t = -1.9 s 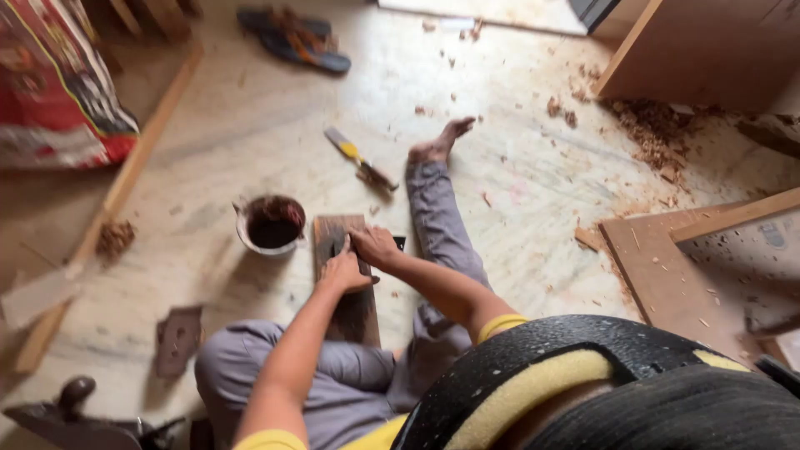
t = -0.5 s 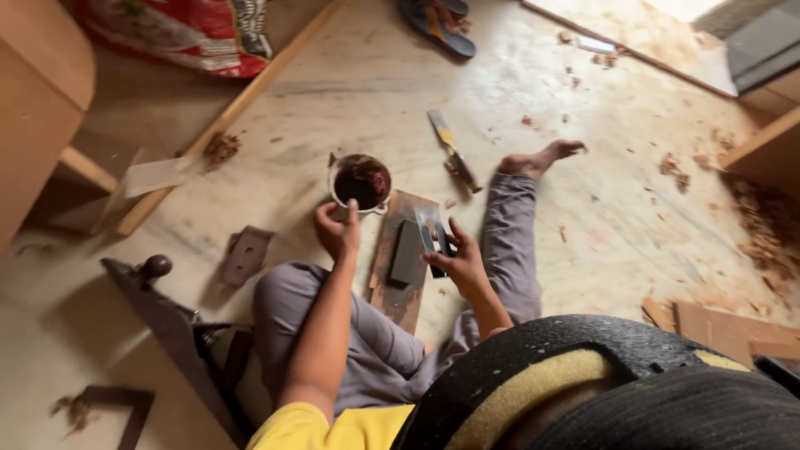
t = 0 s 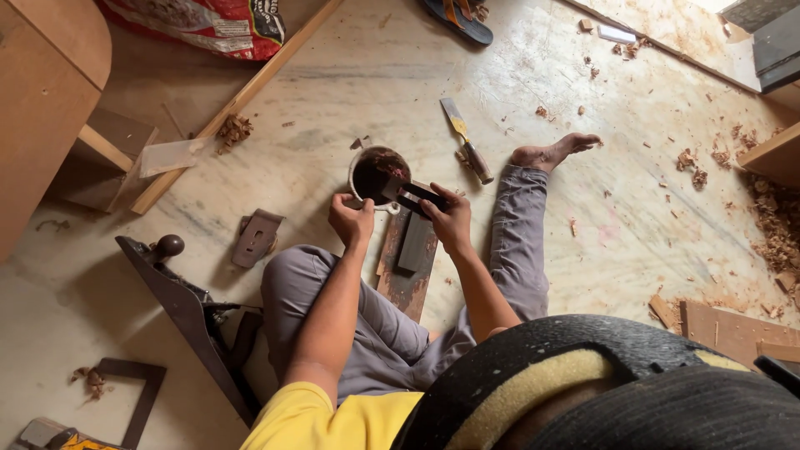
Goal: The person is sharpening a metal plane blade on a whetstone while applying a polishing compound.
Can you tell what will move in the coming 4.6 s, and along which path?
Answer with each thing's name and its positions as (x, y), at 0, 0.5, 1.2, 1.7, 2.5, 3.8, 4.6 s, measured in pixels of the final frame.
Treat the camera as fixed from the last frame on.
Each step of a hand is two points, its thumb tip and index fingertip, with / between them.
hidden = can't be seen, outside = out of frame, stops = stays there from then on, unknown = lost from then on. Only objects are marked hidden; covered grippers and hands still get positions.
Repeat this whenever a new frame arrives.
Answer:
slotted metal plane blade: (414, 196) (407, 199) (410, 195) (407, 200) (447, 237) (437, 240) (431, 252)
left hand: (366, 198)/(352, 198) (371, 201)/(358, 201) (372, 202)/(358, 201) (367, 199)/(353, 200) (386, 197)/(385, 210) (417, 222)/(406, 213) (419, 234)/(408, 218)
right hand: (422, 201)/(429, 183) (413, 199)/(413, 187) (416, 201)/(416, 189) (421, 203)/(420, 193) (457, 246)/(459, 232) (441, 250)/(437, 247) (435, 258)/(437, 256)

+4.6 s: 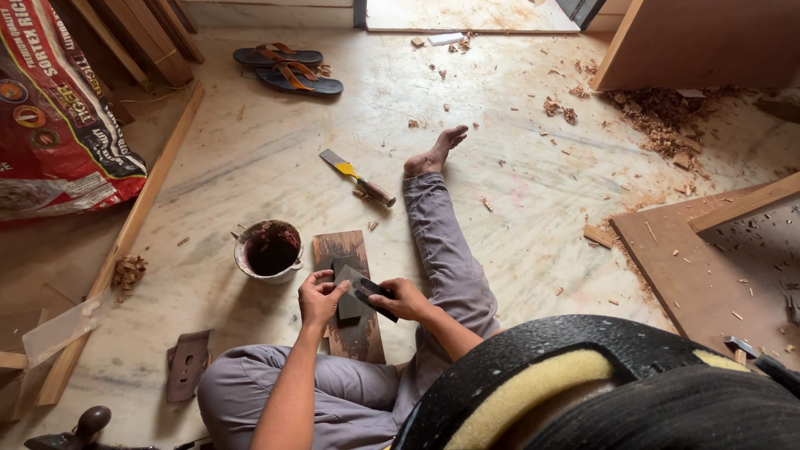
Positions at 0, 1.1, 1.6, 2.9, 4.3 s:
right hand: (371, 297)/(374, 293) (381, 304)/(380, 274) (381, 309)/(379, 279) (377, 313)/(372, 283) (377, 304)/(378, 272)

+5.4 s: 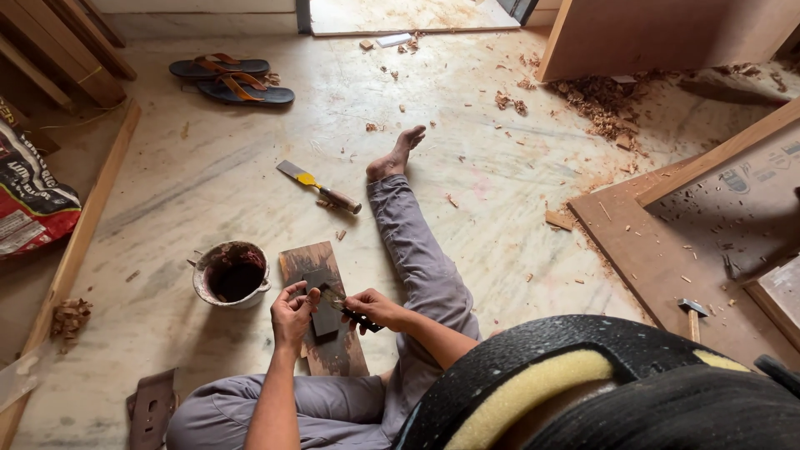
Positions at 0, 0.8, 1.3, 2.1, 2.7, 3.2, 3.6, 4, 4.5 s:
left hand: (317, 291)/(306, 283) (320, 295)/(314, 282) (316, 293)/(313, 282) (316, 291)/(314, 283) (322, 292)/(298, 268) (313, 284)/(306, 286) (324, 292)/(311, 281) stops

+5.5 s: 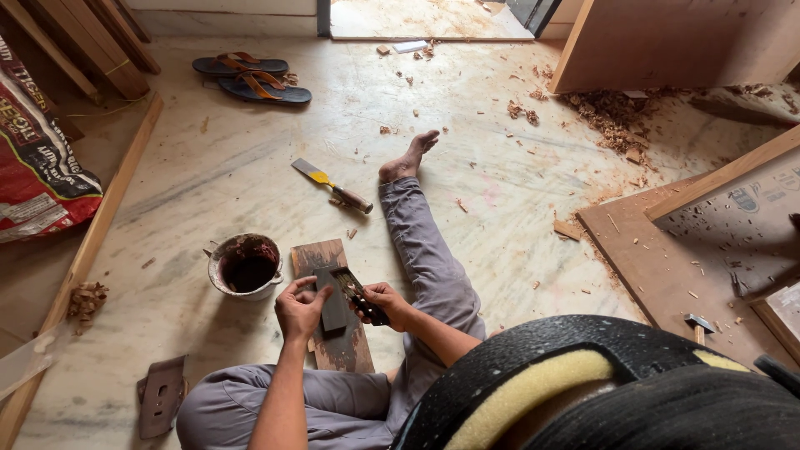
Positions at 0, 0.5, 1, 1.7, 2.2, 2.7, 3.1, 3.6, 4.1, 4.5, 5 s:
slotted metal plane blade: (359, 296) (356, 300) (354, 313) (352, 313) (352, 317) (352, 328) (353, 330) (348, 337) (355, 327) (364, 315) (372, 302)
left hand: (329, 288)/(312, 276) (326, 286)/(312, 280) (328, 294)/(317, 281) (324, 291)/(320, 280) (329, 298)/(317, 283) (320, 306)/(305, 292) (322, 308)/(298, 290) (334, 313)/(298, 292) (301, 316)/(256, 292) (366, 306)/(289, 231) (360, 318)/(279, 253)
right hand: (364, 287)/(354, 298) (361, 292)/(354, 303) (357, 308)/(347, 316) (357, 305)/(340, 310) (351, 315)/(338, 309) (362, 305)/(339, 324) (363, 306)/(344, 320) (358, 330)/(339, 334) (367, 309)/(346, 323) (365, 305)/(346, 319) (370, 302)/(355, 313)

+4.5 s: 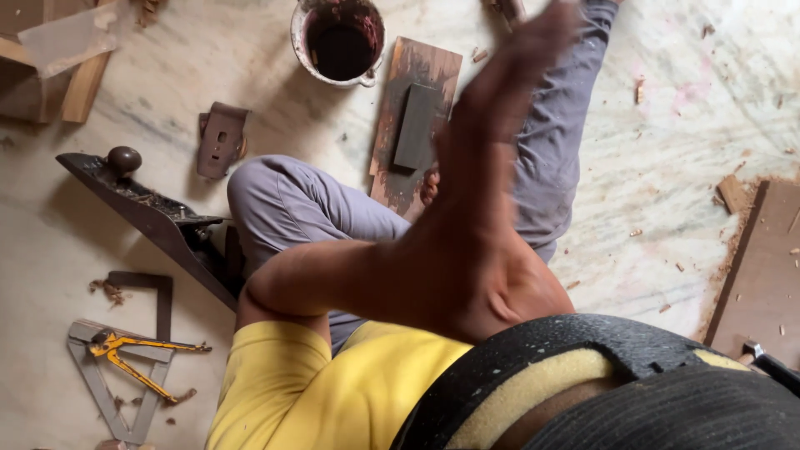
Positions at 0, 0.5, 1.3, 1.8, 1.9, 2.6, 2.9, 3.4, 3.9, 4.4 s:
slotted metal plane blade: (453, 167) (466, 154) (452, 154) (453, 129) (457, 167) (447, 106) (443, 120) (454, 90) (451, 87) (451, 110)
left hand: (557, 242)/(529, 34) (524, 243)/(484, 76) (418, 189)/(413, 136) (425, 188)/(410, 118) (429, 231)/(415, 150) (420, 168)/(409, 113) (424, 178)/(403, 88) (429, 154)/(418, 80) (426, 148)/(414, 63) (441, 165)/(413, 92)
right hand: (461, 157)/(432, 160) (465, 153)/(440, 156) (433, 149)/(423, 124) (431, 132)/(423, 99) (440, 155)/(426, 120) (425, 114)/(421, 88) (419, 120)/(417, 88) (427, 89)/(429, 61) (424, 90)/(426, 70) (425, 103)/(424, 83)

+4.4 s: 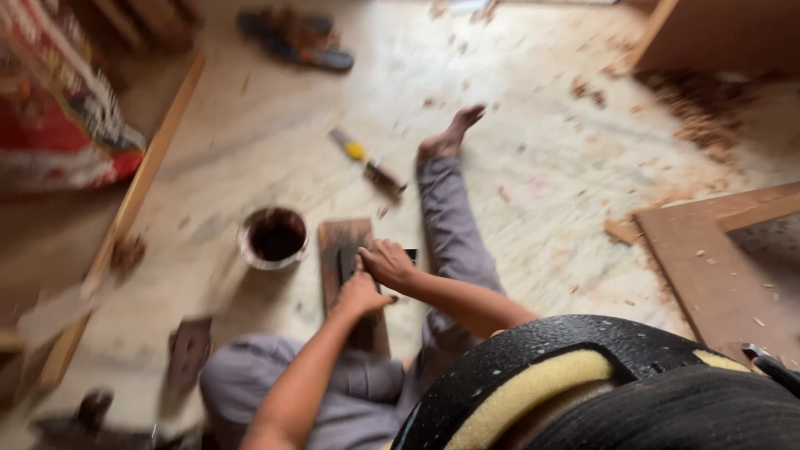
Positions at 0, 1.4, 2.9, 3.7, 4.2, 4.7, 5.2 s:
slotted metal plane blade: (388, 259) (391, 299) (389, 266) (388, 281) (386, 280) (394, 280) (393, 273)
left hand: (395, 301)/(355, 258) (379, 351)/(362, 322) (377, 315)/(355, 261) (379, 338)/(359, 305) (375, 338)/(360, 313) (387, 329)/(372, 309) (388, 323)/(370, 304)
right hand: (367, 262)/(362, 248) (374, 299)/(358, 278) (369, 273)/(365, 253) (369, 294)/(358, 269) (368, 287)/(357, 265) (375, 284)/(367, 263) (375, 275)/(368, 261)

